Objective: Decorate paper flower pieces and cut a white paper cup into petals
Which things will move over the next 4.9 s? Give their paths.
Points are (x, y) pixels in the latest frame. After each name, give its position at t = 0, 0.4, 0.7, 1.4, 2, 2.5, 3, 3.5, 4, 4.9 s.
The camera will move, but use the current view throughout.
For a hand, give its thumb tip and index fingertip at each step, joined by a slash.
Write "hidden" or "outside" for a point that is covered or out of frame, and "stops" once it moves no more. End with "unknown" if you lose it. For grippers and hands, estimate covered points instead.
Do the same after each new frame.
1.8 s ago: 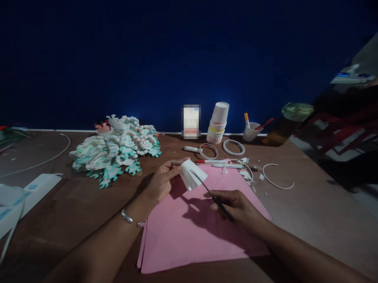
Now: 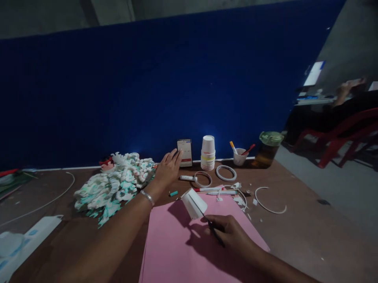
white paper cup with green patch: (194, 204) (194, 203) (196, 200) (196, 206) (197, 208) (188, 203) (188, 205) (190, 206) (189, 208) (194, 212)
black-handled scissors: (209, 223) (209, 221) (210, 220) (210, 228) (211, 230) stops
left hand: (175, 166)/(183, 152) (179, 160)/(187, 150) (176, 170)/(176, 157) (187, 202)/(189, 194) (186, 201)/(190, 200) (178, 196)/(176, 197) (179, 197)/(176, 199) (182, 199)/(177, 202) (181, 198)/(177, 200) (184, 204)/(180, 207)
right hand: (203, 229)/(201, 232) (204, 229)/(202, 235) (204, 226)/(201, 227) (205, 236)/(203, 240) (205, 238)/(203, 241) (205, 241)/(203, 239) (205, 239)/(204, 236) (205, 239)/(201, 235) (205, 238)/(206, 245) (204, 238)/(204, 243)

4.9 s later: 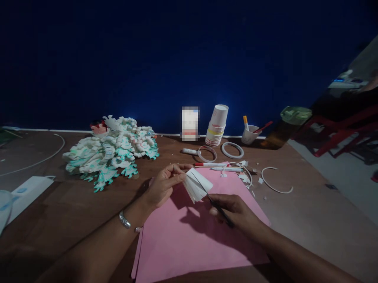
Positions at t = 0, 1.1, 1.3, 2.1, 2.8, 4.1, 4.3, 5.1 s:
white paper cup with green patch: (197, 184) (199, 181) (195, 178) (192, 176) (194, 172) (209, 178) (209, 178) (196, 178)
black-handled scissors: (214, 203) (214, 203) (213, 205) (214, 204) (215, 203) (233, 172) (232, 172) (224, 178)
left hand: (187, 175)/(181, 178) (189, 174)/(187, 167) (185, 171)/(183, 168) (183, 169)/(181, 167) (181, 167)/(177, 168) (162, 153)/(160, 164) (156, 147)/(154, 162) (188, 169)/(189, 160)
right hand: (208, 209)/(205, 213) (208, 211)/(200, 206) (206, 213)/(205, 215) (208, 211)/(203, 208) (207, 208)/(205, 210) (224, 181)/(227, 175) (221, 183)/(225, 176) (217, 191)/(217, 181)

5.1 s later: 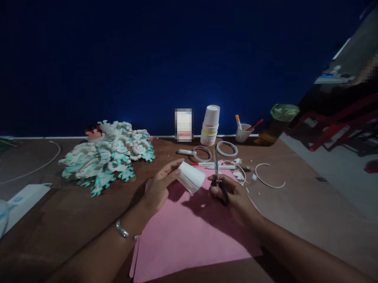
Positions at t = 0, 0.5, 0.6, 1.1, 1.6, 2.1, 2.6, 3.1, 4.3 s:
white paper cup with green patch: (191, 178) (176, 168) (178, 170) (185, 175) (186, 177) (187, 177) (186, 176) (189, 180) (186, 175)
black-handled scissors: (217, 176) (206, 204) (207, 203) (209, 203) (209, 202) (208, 203) (207, 201) (206, 200) (207, 204)
left hand: (182, 170)/(183, 161) (167, 162)/(170, 155) (168, 162)/(171, 155) (176, 168)/(178, 161) (178, 169)/(180, 161) (178, 169)/(181, 161) (177, 169)/(180, 162) (181, 173)/(184, 164) (178, 169)/(178, 165)
right hand: (210, 189)/(211, 179) (203, 220)/(202, 213) (202, 217)/(201, 212) (202, 212)/(197, 203) (202, 211)/(197, 202) (202, 212)/(196, 203) (202, 210)/(195, 200) (201, 212)/(194, 200) (200, 214)/(195, 203)

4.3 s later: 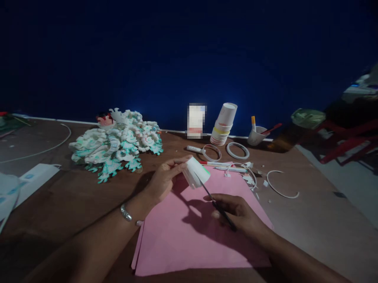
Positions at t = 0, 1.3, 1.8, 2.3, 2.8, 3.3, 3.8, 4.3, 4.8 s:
white paper cup with green patch: (196, 172) (196, 173) (198, 177) (201, 181) (201, 181) (194, 172) (196, 174) (196, 174) (198, 178)
left hand: (188, 164)/(189, 161) (187, 165)/(187, 162) (189, 168)/(188, 165) (192, 172)/(192, 170) (193, 172)/(193, 166) (185, 163)/(186, 159) (187, 166)/(187, 162) (186, 166)/(186, 162) (188, 169)/(188, 167)

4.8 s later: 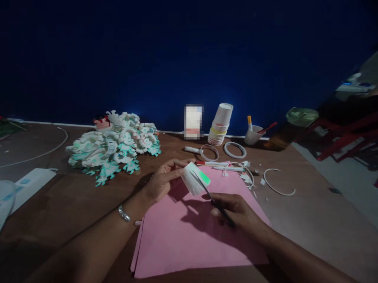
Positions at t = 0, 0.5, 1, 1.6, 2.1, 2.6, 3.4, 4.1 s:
white paper cup with green patch: (196, 178) (199, 183) (199, 183) (191, 172) (193, 176) (192, 175) (195, 181) (198, 184)
left hand: (186, 170)/(186, 168) (189, 174)/(189, 172) (190, 174)/(189, 172) (182, 165)/(185, 156) (183, 168)/(187, 158) (183, 167)/(187, 159) (188, 173)/(193, 162) (190, 177)/(196, 166)
right hand: (208, 212)/(200, 201) (208, 212)/(199, 202) (209, 211)/(201, 202) (207, 214)/(201, 202) (209, 214)/(201, 203) (208, 211)/(200, 201) (208, 212)/(198, 201) (208, 213)/(202, 210)

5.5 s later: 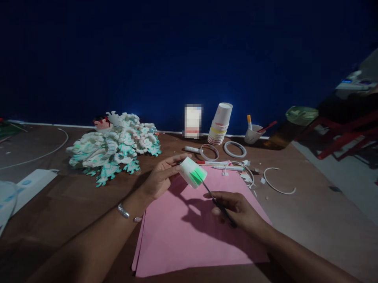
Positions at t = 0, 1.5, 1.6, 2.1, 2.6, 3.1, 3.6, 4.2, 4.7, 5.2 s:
white paper cup with green patch: (193, 172) (194, 175) (195, 175) (198, 181) (198, 181) (200, 180) (189, 168) (188, 168) (192, 174) (194, 176)
left hand: (183, 166)/(188, 156) (185, 169)/(188, 162) (185, 169)/(188, 162) (190, 176)/(193, 167) (190, 176)/(193, 167) (191, 178)/(194, 162) (180, 163)/(184, 153) (179, 164)/(184, 152) (184, 169)/(189, 156) (187, 171)/(192, 158)

